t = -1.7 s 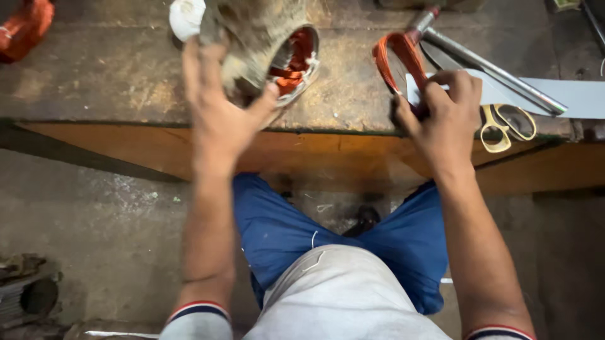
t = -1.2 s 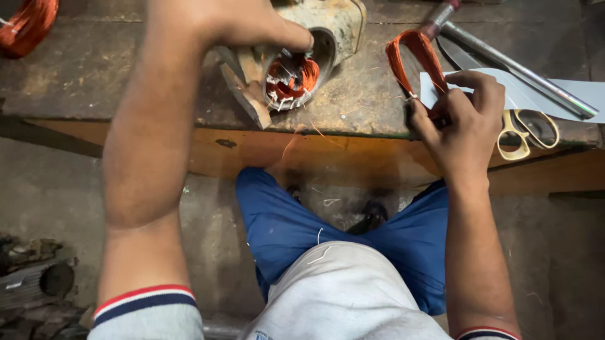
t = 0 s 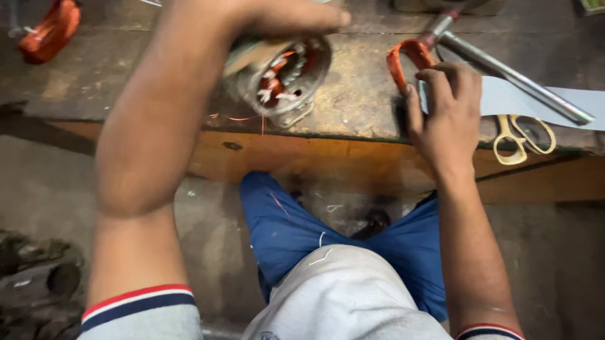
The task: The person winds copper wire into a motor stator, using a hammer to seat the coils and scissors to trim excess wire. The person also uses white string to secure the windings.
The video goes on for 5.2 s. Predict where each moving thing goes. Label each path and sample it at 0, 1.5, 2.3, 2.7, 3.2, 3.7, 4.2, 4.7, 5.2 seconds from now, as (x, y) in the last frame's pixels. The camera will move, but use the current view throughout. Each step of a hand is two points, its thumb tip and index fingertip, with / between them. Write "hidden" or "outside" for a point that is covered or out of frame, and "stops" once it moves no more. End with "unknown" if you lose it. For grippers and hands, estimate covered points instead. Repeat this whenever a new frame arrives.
metal motor stator housing: (279, 66) (287, 1) (299, 23) (300, 22) (294, 26) (296, 28) (300, 26) (302, 23) (308, 25)
oval copper wire coil: (411, 68) (428, 66) stops
left hand: (327, 36)/(306, 15) outside (250, 2)/(260, 2) (251, 4)/(261, 5) (235, 3)/outside (237, 2)/outside (243, 1)/outside (250, 1)/outside (260, 5)/outside
right hand: (413, 91)/(421, 83) (306, 81)/(305, 50) (312, 83)/(306, 65) (324, 75)/(337, 55) (319, 66)/(324, 55) (319, 72)/(325, 59) (321, 65)/(329, 54) (314, 62)/(328, 46) (323, 80)/(322, 54)

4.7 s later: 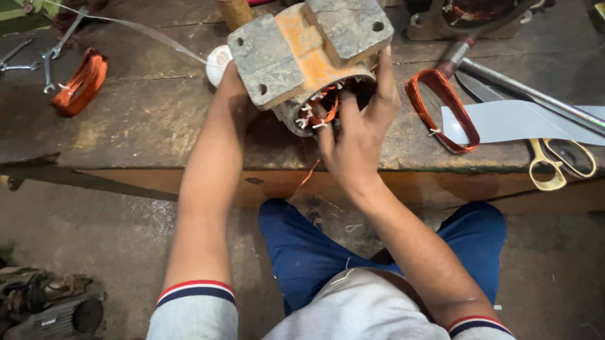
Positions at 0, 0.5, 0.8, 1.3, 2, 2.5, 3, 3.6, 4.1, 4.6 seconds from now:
metal motor stator housing: (312, 64) (317, 65) (310, 62) (312, 62) (308, 62) (309, 65) (311, 66) (320, 63) (320, 55) (320, 56)
left hand: (261, 48)/(273, 40) (270, 51)/(282, 44) (267, 50)/(280, 41) (262, 43)/(279, 36) (249, 47)/(259, 46) (249, 51)/(261, 47) (253, 47)/(265, 43) (282, 57)/(290, 56) (277, 45)/(288, 43) (277, 45)/(287, 44)
right hand: (327, 109)/(340, 94) (337, 125)/(335, 102) (340, 118)/(348, 110) (327, 115)/(349, 98) (336, 114)/(344, 99) (334, 116)/(343, 104) (332, 117)/(340, 107) (326, 129)/(330, 114) (320, 138)/(331, 101) (324, 136)/(341, 104)

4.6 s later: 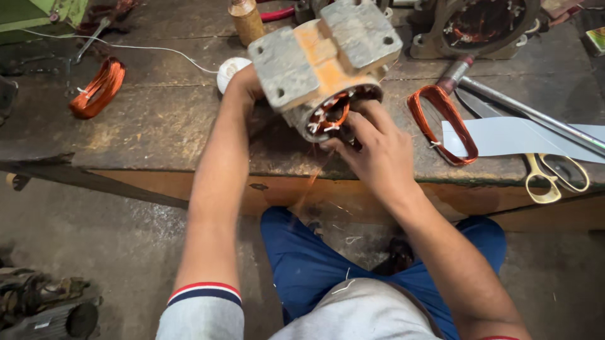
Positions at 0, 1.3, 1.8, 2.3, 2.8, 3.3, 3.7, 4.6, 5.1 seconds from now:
left hand: (284, 59)/(294, 58) (274, 60)/(286, 61) (270, 62)/(280, 62) (271, 62)/(284, 59) (269, 62)/(278, 63) (279, 65)/(288, 65) (278, 63)/(288, 64) (281, 60)/(292, 62) (274, 59)/(284, 59)
right hand: (327, 144)/(344, 115) (345, 145)/(341, 124) (338, 136)/(350, 117) (343, 138)/(339, 116) (338, 144)/(334, 117) (336, 145)/(339, 123) (335, 145)/(333, 125) (348, 149)/(337, 123) (345, 147)/(336, 126)

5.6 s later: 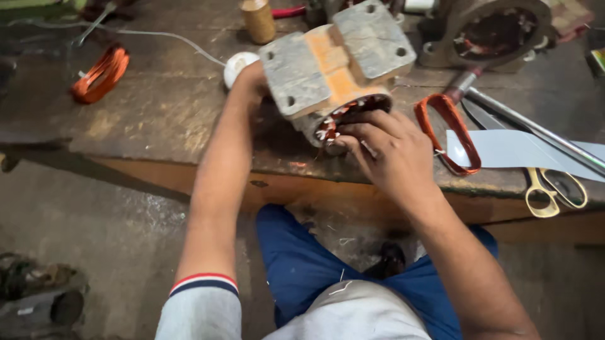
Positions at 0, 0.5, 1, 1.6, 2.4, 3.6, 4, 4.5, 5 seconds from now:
metal motor stator housing: (337, 76) (327, 99) stops
gold-handled scissors: (542, 179) (542, 179) (535, 181) (546, 235) (472, 235) (542, 204) (533, 187) stops
long white insulation paper strip: (522, 150) (522, 150) (522, 150) outside outside (535, 177) stops
small white insulation paper piece: hidden hidden hidden hidden hidden (432, 232) (393, 238) (358, 242) (339, 138)
oval copper wire coil: (448, 133) (448, 133) (448, 133) (430, 119) (424, 123) stops
left hand: (295, 63)/(302, 59) (271, 76)/(268, 52) (446, 280)/(458, 270) (467, 202)/(469, 168) (480, 164)/(470, 118) (429, 224)/(435, 205) (387, 236)/(380, 224) (358, 231)/(353, 230) (342, 224)/(327, 202)
right hand: (338, 139)/(346, 129) (427, 178)/(429, 159) (496, 198)/(516, 181) (538, 278)/(560, 266) (454, 272)/(446, 270) (544, 229)/(574, 229) (395, 248)/(402, 227) (369, 252)/(372, 241) (352, 146)/(362, 148)

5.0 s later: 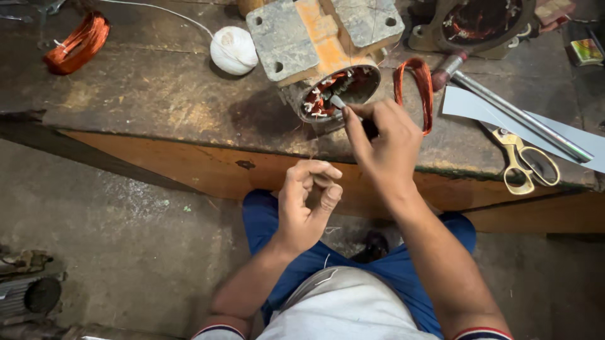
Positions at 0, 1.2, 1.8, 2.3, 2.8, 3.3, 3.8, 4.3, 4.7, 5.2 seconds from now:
metal motor stator housing: (326, 59) (326, 59) (291, 65) (312, 79) (324, 82) (322, 82) (323, 80) (291, 73) (287, 85) (294, 80)
left hand: (337, 188)/(323, 165) (335, 246)/(333, 236) (299, 93)/(272, 11) (308, 117)/(264, 55) (323, 136)/(314, 110) (322, 145)/(321, 117) (274, 91)/(278, 32) (371, 31)/(367, 9) (351, 51)/(334, 40) (296, 142)/(304, 126)
right hand: (350, 111)/(359, 113) (369, 116)/(365, 102) (382, 119)/(382, 110) (368, 122)/(378, 107) (333, 127)/(346, 112) (333, 141)/(356, 125) (384, 158)/(392, 139) (378, 160)/(390, 128) (337, 132)/(340, 114) (322, 142)/(318, 120)

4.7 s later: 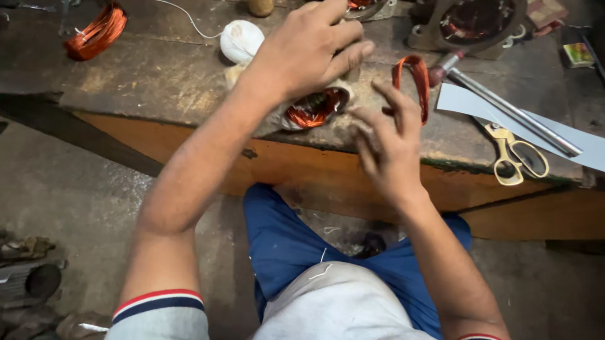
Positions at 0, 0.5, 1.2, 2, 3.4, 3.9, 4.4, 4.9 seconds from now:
metal motor stator housing: (302, 80) (310, 74) (311, 72) (315, 67) (292, 68) (333, 84) (333, 74) (345, 64)
red-tipped hammer with metal handle: (501, 104) (501, 104) (501, 104) (501, 104) (501, 104) (501, 104) (486, 79) (391, 121)
left hand: (365, 50)/(350, 39) (309, 135)/(317, 119) (307, 121)/(308, 110) (289, 116)/(285, 86) (327, 44)/(302, 33) (350, 94)/(356, 48) (307, 50)/(305, 36) (317, 82)/(307, 82)
right hand: (349, 126)/(353, 109) (333, 137)/(330, 114) (337, 136)/(323, 116) (436, 122)/(441, 106) (309, 171)/(288, 145) (411, 192)/(416, 170) (507, 98)/(512, 96) (387, 163)/(393, 128)

